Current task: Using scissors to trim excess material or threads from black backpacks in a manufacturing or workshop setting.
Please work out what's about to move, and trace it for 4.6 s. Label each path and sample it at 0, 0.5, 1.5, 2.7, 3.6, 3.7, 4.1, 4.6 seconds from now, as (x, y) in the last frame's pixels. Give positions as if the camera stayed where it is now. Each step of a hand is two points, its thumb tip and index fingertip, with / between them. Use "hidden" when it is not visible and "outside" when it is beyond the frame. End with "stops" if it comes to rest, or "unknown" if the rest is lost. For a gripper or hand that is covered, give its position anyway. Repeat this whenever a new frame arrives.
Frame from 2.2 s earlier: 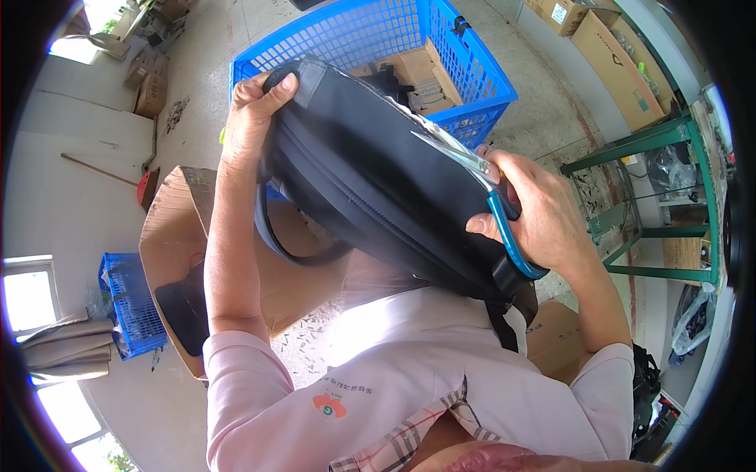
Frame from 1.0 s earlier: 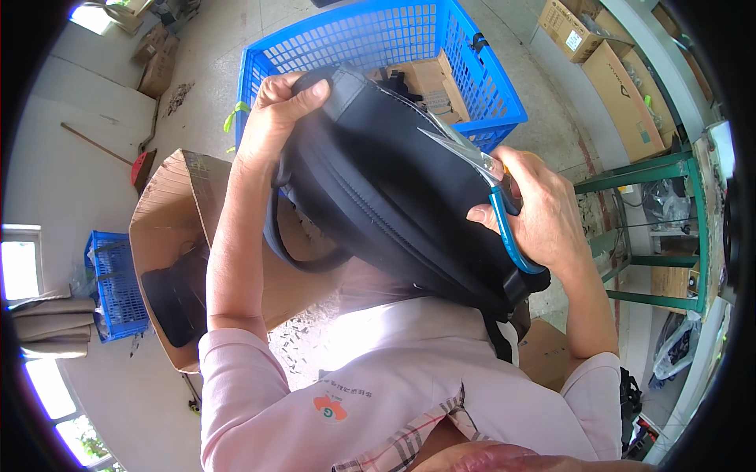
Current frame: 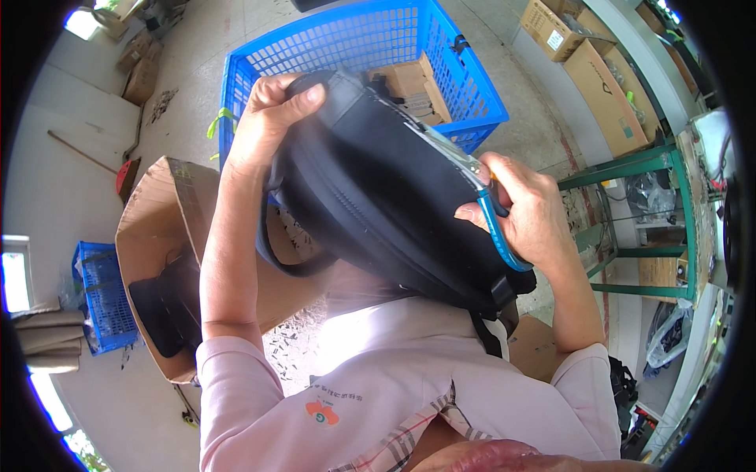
scissors with blue and yellow handles: (481, 181) (592, 155) (572, 168) (503, 154) (521, 142) (521, 140) (527, 112) (604, 86)
black backpack: (384, 195) (387, 220) (447, 190) (424, 195) (424, 207) (425, 209) (426, 202) (446, 150)
left hand: (323, 92)/(328, 90) (296, 104)/(295, 99) (400, 83)/(397, 86) (383, 96)/(377, 99) (406, 103)/(400, 103) (408, 105)/(401, 104) (423, 100)/(415, 97) (348, 138)/(350, 116)
right hand: (460, 217)/(488, 174) (579, 166)/(584, 160) (546, 198)/(560, 143) (483, 189)/(507, 143) (504, 179)/(522, 120) (502, 180)/(519, 119) (487, 159)/(496, 105) (564, 95)/(559, 51)

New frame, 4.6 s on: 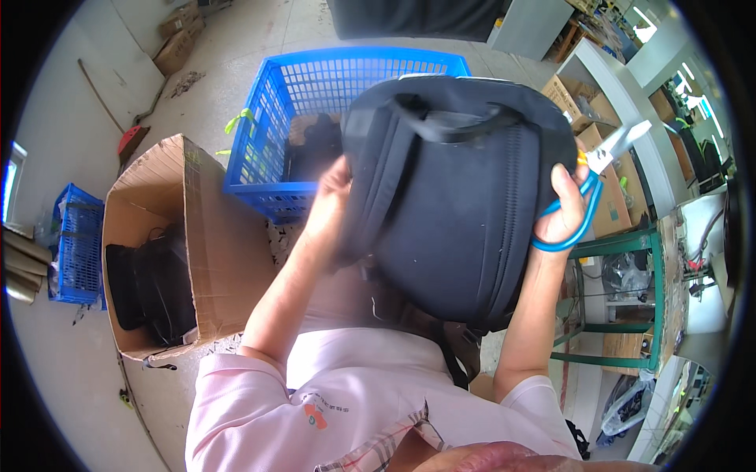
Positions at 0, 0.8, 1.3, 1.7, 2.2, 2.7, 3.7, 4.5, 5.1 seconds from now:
scissors with blue and yellow handles: (594, 169) (573, 225) (581, 233) (582, 242) (562, 231) (562, 269) (563, 261) (545, 257) (546, 262)
black backpack: (449, 201) (440, 247) (439, 252) (447, 263) (437, 258) (430, 269) (431, 273) (428, 276) (424, 276)
left hand: (367, 170)/(372, 151) (457, 202)/(471, 191) (461, 216)/(473, 202) (470, 230)/(474, 216) (403, 217)/(415, 174) (353, 186)/(356, 166) (347, 190)/(342, 170) (348, 195)/(337, 173) (344, 194)/(341, 180)
right hand: (558, 172)/(563, 134) (549, 267)/(575, 205) (559, 269)/(586, 224) (563, 277)/(587, 234) (532, 262)/(541, 223) (540, 309)/(560, 255) (546, 290)/(564, 250) (531, 288)/(550, 246) (528, 296)/(547, 251)

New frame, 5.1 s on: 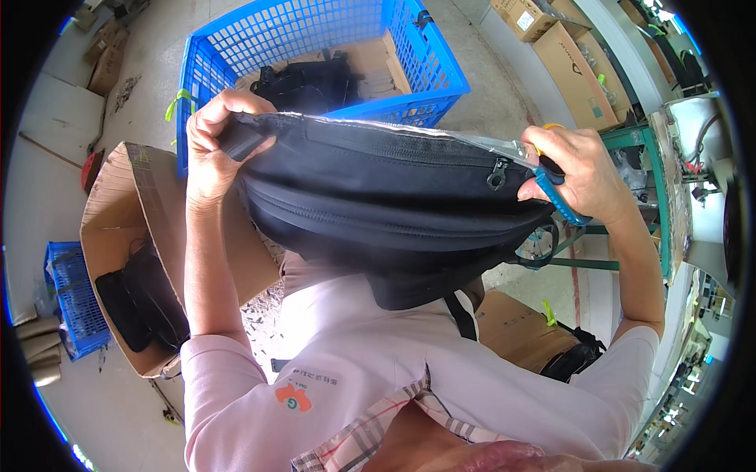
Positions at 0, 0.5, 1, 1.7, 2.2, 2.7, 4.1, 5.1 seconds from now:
scissors with blue and yellow handles: (533, 160) (520, 158) (506, 154) (480, 152) (467, 143) (488, 108) (379, 47) (489, 193)
black backpack: (387, 201) (386, 204) (378, 202) (371, 203) (363, 199) (353, 187) (113, 314) hidden
black backpack: (305, 85) (305, 85) (305, 85) (305, 85) (305, 85) (305, 85) (305, 85) (307, 100)
left hand: (271, 134)/(261, 119) (265, 142)/(260, 127) (256, 146)/(259, 128) (279, 147)/(267, 130) (285, 146)/(276, 125) (257, 228)/(279, 176) (123, 352)/(129, 347) (318, 145)/(318, 144)
right hand: (519, 204)/(531, 147) (514, 218)/(524, 155) (502, 219)/(514, 151) (473, 207)/(489, 144) (458, 195)/(471, 136) (465, 139)/(473, 99) (371, 75)/(364, 57) (477, 201)/(492, 176)

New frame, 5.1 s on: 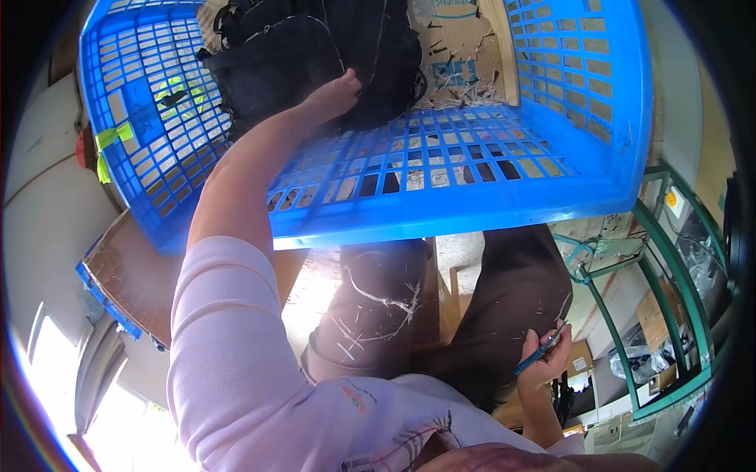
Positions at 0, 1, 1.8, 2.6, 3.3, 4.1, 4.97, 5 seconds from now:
scissors with blue and yellow handles: (548, 343) (547, 344) (558, 281) (427, 469) outside outside outside outside
black backpack: (301, 65) (292, 66) outside outside outside outside outside outside
left hand: (339, 101)/(339, 96) (311, 87)/(308, 86) (112, 373)/(96, 376) outside (142, 467)/(129, 462) outside outside outside
right hand: (534, 332)/(567, 323) (534, 331)/(565, 320) (547, 279)/(573, 269) (413, 464)/(418, 467) (403, 471)/outside outside outside outside

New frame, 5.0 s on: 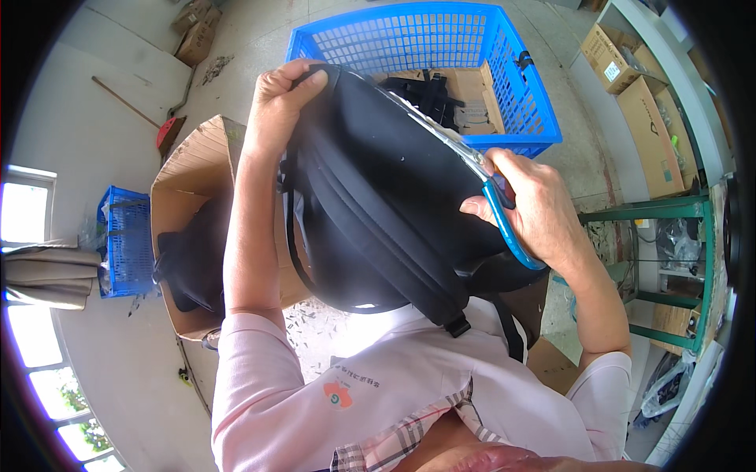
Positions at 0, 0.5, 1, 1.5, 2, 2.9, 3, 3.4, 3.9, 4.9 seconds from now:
scissors with blue and yellow handles: (486, 172) (486, 172) (492, 171) (542, 173) (566, 149) (571, 151) (574, 148) (589, 151) (596, 107) (619, 180)
black backpack: (384, 195) (390, 197) (398, 198) (428, 194) (457, 206) (461, 211) (463, 210) (469, 214) (488, 228) (481, 189)
left hand: (325, 76)/(335, 71) (341, 78)/(350, 76) (353, 74)/(358, 72) (399, 86)/(397, 83) (438, 72)/(438, 77) (452, 88)/(449, 96) (457, 89)/(451, 99) (476, 97)/(464, 103) (531, 93)/(517, 69) (482, 161)/(490, 150)
right hand: (467, 208)/(497, 176) (468, 201)/(498, 175) (470, 202)/(499, 171) (508, 198)/(525, 157) (542, 193)/(573, 139) (551, 188)/(579, 152) (554, 187)/(580, 149) (572, 189)/(593, 153) (565, 142)/(569, 101) (593, 224)/(616, 156)

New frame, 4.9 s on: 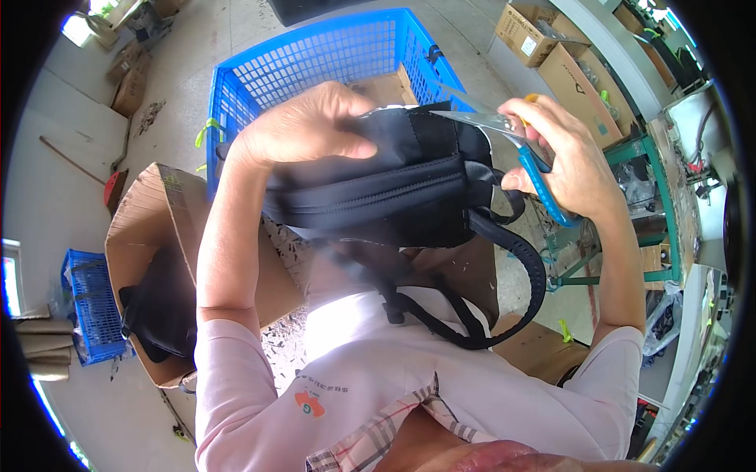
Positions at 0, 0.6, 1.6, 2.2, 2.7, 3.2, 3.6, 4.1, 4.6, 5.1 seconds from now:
scissors with blue and yellow handles: (517, 136) (516, 139) (519, 140) (510, 137) (533, 174) (515, 174) (492, 160) (469, 144) (453, 142) (444, 133)
black backpack: (378, 183) (380, 188) (391, 193) (394, 181) (423, 181) (402, 186) (394, 186) (385, 177) (380, 174) (377, 164)
left hand: (372, 157)/(379, 145) (377, 161)/(392, 146) (408, 172)/(407, 147) (309, 146)/(298, 110) (341, 118)/(331, 94) (317, 134)/(301, 110) (311, 141)/(294, 117) (311, 142)/(296, 122) (316, 143)/(299, 123) (324, 135)/(306, 118)
right hand: (501, 186)/(509, 114) (505, 173)/(511, 116) (515, 169)/(518, 115) (485, 164)/(486, 140) (522, 215)/(531, 164) (509, 211)/(513, 168) (492, 201)/(494, 155) (470, 186)/(477, 142) (456, 176)/(463, 139) (441, 163)/(443, 128)

